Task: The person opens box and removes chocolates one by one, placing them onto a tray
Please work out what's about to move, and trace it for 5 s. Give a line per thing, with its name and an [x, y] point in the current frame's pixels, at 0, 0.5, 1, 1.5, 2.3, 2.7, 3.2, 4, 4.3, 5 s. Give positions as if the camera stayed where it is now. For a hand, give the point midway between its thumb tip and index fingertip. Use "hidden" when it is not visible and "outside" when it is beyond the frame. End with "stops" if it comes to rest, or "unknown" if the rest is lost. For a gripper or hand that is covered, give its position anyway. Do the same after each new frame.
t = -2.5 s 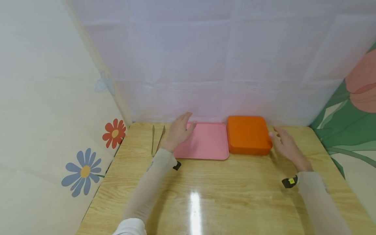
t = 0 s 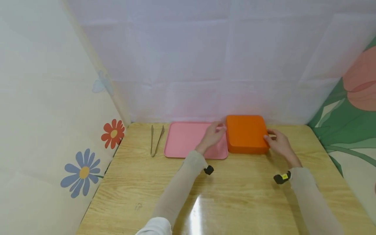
orange square box lid: [247, 131] [247, 131] [248, 131] [248, 131] [248, 130] [249, 130] [250, 131] [251, 134] [252, 135] [253, 138]
left hand: [219, 125] [223, 128] [225, 130] [225, 133] [226, 134] [226, 133] [225, 133] [225, 135] [226, 136] [226, 139]
right hand: [259, 132] [257, 134] [254, 139] [254, 139] [254, 139] [256, 136] [264, 134] [266, 136] [266, 137] [269, 139]

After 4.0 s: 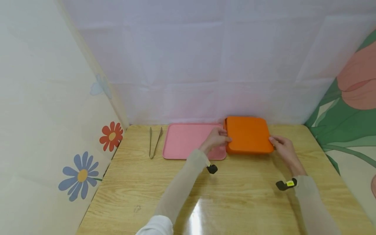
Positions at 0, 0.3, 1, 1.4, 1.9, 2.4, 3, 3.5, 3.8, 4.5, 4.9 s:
orange square box lid: [249, 134] [250, 135] [251, 138] [249, 141] [254, 146] [255, 151] [256, 157] [256, 163] [255, 166] [255, 172] [255, 173]
left hand: [224, 136] [224, 137] [224, 140] [224, 144] [226, 145] [226, 149] [226, 155] [226, 160] [226, 163] [226, 168] [226, 170]
right hand: [264, 136] [263, 137] [267, 139] [266, 142] [271, 144] [270, 149] [270, 154] [269, 157] [269, 161] [267, 168] [266, 168]

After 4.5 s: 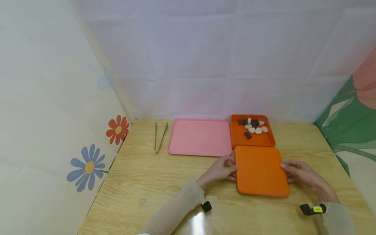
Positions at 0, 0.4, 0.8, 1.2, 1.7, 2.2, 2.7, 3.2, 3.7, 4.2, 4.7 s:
left hand: [231, 166] [230, 167] [229, 169] [229, 169] [228, 168] [226, 168] [219, 163] [205, 156] [186, 144] [161, 137] [153, 135]
right hand: [273, 167] [272, 168] [272, 167] [272, 166] [270, 166] [270, 157] [269, 150] [264, 148] stops

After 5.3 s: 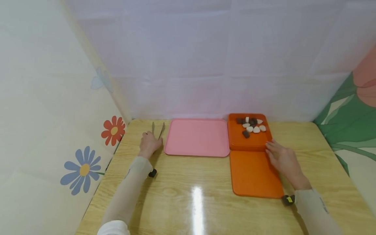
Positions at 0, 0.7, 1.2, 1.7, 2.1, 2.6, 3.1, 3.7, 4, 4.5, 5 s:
metal tongs: [157, 133] [154, 130] [155, 129] [162, 128] [173, 127] [186, 127] [200, 127] [209, 126] [212, 126] [216, 126] [223, 126]
left hand: [150, 138] [146, 134] [148, 131] [157, 132] [167, 131] [181, 131] [193, 133] [202, 130] [206, 130] [211, 130] [218, 128]

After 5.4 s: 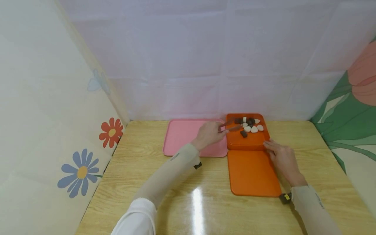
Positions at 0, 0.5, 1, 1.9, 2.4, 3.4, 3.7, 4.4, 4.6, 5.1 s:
metal tongs: [227, 128] [230, 131] [234, 132] [237, 132] [238, 132] [235, 131] [232, 129] [223, 124] [219, 124] [207, 124]
brown square chocolate: [244, 134] [244, 134] [244, 134] [243, 132] [242, 132] [242, 130] [239, 127] [231, 122] [227, 122] [215, 120]
left hand: [221, 130] [223, 134] [226, 137] [228, 138] [228, 137] [226, 135] [223, 134] [218, 123] [216, 122] [201, 127]

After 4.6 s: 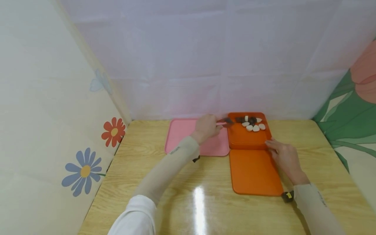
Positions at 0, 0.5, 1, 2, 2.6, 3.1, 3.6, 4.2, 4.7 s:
metal tongs: [220, 123] [208, 123] [197, 123] [182, 124] [175, 126] [174, 125] [174, 125] [179, 121] [185, 118]
brown square chocolate: [229, 121] [216, 120] [204, 120] [189, 120] [182, 122] [179, 122] [184, 125] [184, 125] hidden
left hand: [218, 121] [202, 126] [191, 128] [175, 130] [169, 131] [166, 130] [168, 129] [173, 124] [179, 121]

